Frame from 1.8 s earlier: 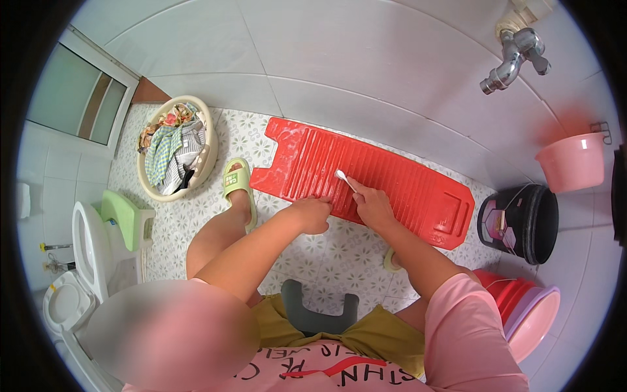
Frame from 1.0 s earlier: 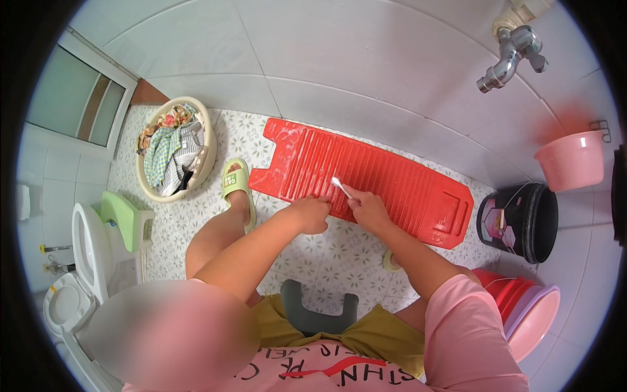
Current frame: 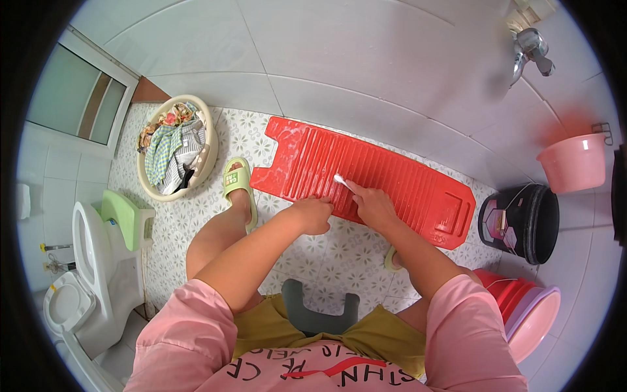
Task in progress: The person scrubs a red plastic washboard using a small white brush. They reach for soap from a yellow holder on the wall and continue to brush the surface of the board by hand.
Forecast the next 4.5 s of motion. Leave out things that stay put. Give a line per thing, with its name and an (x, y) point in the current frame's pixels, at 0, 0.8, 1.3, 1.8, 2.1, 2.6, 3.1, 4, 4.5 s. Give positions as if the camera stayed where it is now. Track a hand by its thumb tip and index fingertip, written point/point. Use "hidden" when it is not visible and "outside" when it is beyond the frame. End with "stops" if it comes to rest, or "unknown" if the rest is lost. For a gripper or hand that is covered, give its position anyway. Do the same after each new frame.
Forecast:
left hand: (324, 227)/(328, 211) (327, 224)/(329, 207) (329, 225)/(328, 201) stops
right hand: (356, 200)/(346, 184) (364, 197)/(351, 180) (360, 201)/(342, 185) (365, 197)/(343, 181) (365, 191)/(347, 177) (364, 191)/(346, 178) (360, 185)/(349, 173) (360, 186)/(347, 172) (360, 191)/(345, 176)

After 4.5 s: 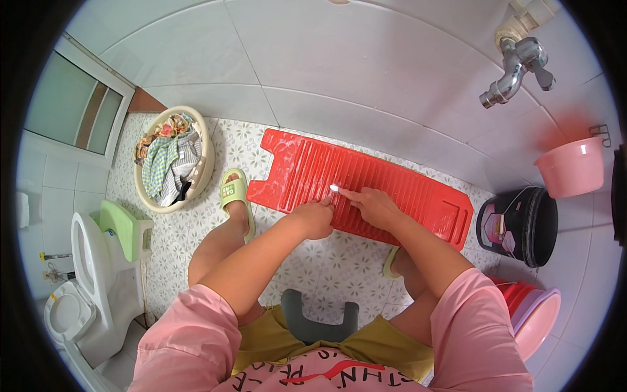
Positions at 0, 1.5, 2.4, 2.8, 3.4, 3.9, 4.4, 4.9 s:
small white toothbrush: (343, 192) (342, 198) (347, 181) (347, 182) (348, 174) (347, 180) (347, 179) (351, 169)
right hand: (357, 202)/(341, 187) (354, 208)/(339, 195) (358, 194)/(344, 178) (358, 194)/(346, 177) (357, 191)/(346, 173) (356, 191)/(345, 173) (357, 190)/(347, 172) (359, 185)/(348, 167)

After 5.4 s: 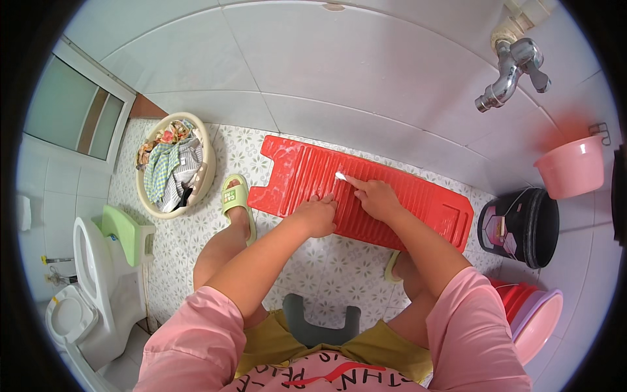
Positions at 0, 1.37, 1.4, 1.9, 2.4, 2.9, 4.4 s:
small white toothbrush: (349, 180) (349, 176) (349, 175) (352, 166) (349, 172) (353, 166) (362, 162)
right hand: (359, 193)/(347, 174) (358, 190)/(348, 169) (358, 191)/(348, 169) (358, 182)/(351, 161) (357, 188)/(350, 166) (357, 184)/(353, 162) (366, 172)/(359, 156)

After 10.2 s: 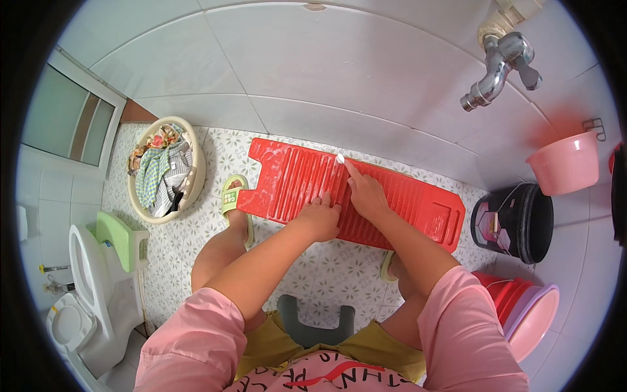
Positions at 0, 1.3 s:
small white toothbrush: (347, 166) (341, 178)
right hand: (350, 182)/(347, 162) (353, 193)/(342, 175)

